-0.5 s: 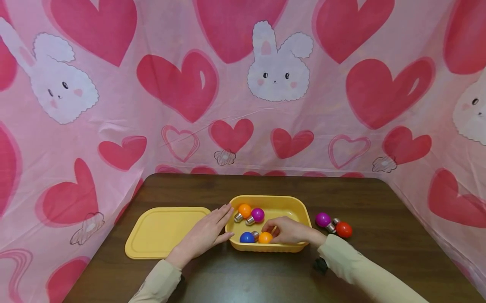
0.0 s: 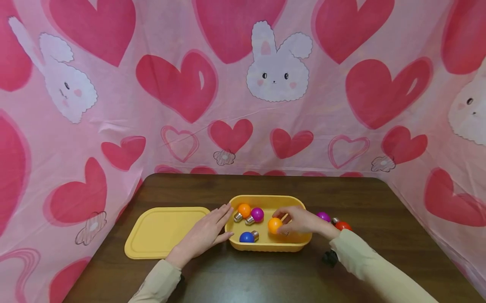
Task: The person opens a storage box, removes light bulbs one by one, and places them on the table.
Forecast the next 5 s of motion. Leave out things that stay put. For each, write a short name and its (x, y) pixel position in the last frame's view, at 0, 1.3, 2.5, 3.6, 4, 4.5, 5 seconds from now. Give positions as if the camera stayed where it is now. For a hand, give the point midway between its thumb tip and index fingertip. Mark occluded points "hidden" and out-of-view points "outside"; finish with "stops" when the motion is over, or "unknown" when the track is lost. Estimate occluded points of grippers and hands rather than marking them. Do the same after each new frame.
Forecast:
yellow-orange light bulb: (276, 226) (328, 206) (350, 215) (349, 220) stops
right hand: (275, 228) (329, 208) (353, 216) (352, 220) (352, 220) (355, 219) (357, 219)

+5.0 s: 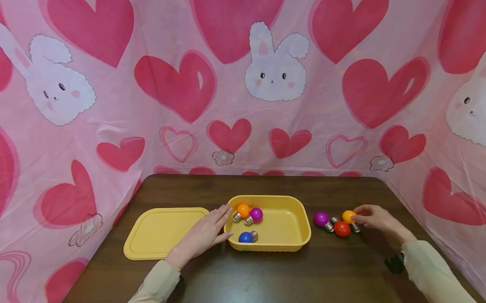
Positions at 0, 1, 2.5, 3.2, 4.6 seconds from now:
right hand: (356, 218) (349, 205) (268, 212) (255, 215) (260, 221)

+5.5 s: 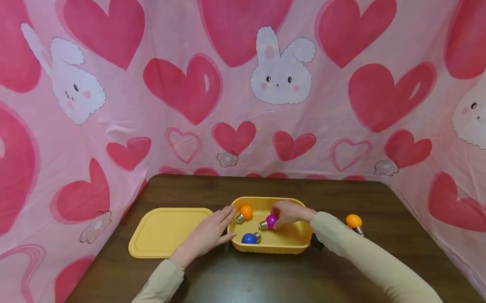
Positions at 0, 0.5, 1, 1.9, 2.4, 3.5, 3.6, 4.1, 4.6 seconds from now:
purple light bulb: (271, 222) (275, 218) (291, 209) (352, 204) (366, 211) (368, 223) stops
right hand: (273, 225) (276, 222) (293, 212) (358, 208) (374, 214) (374, 226) (374, 226) (377, 224) (382, 219)

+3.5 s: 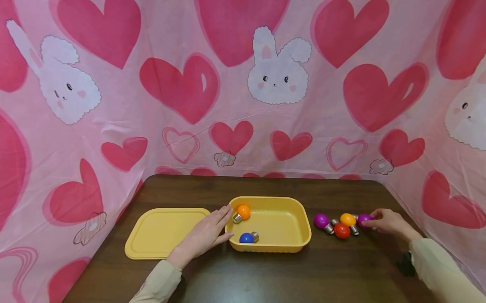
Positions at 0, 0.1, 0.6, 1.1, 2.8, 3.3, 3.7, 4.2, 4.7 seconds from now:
right hand: (370, 224) (370, 224) (373, 222) (377, 217) unknown

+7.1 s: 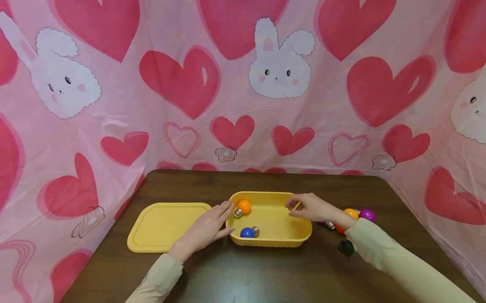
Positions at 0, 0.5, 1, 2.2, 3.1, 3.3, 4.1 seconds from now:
blue light bulb: (248, 233) (248, 233) (248, 233) (244, 232) (255, 222) (264, 216) (309, 201)
right hand: (289, 214) (268, 220) (256, 227) (244, 235) (257, 226) (267, 221) (313, 204)

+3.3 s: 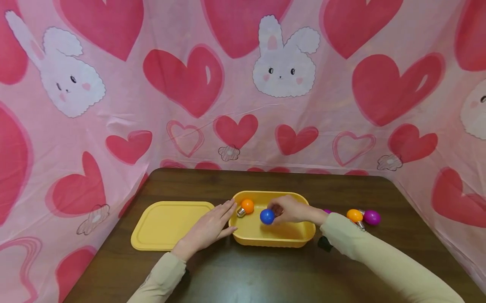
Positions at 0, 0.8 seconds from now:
blue light bulb: (267, 216) (313, 201)
right hand: (270, 221) (317, 204)

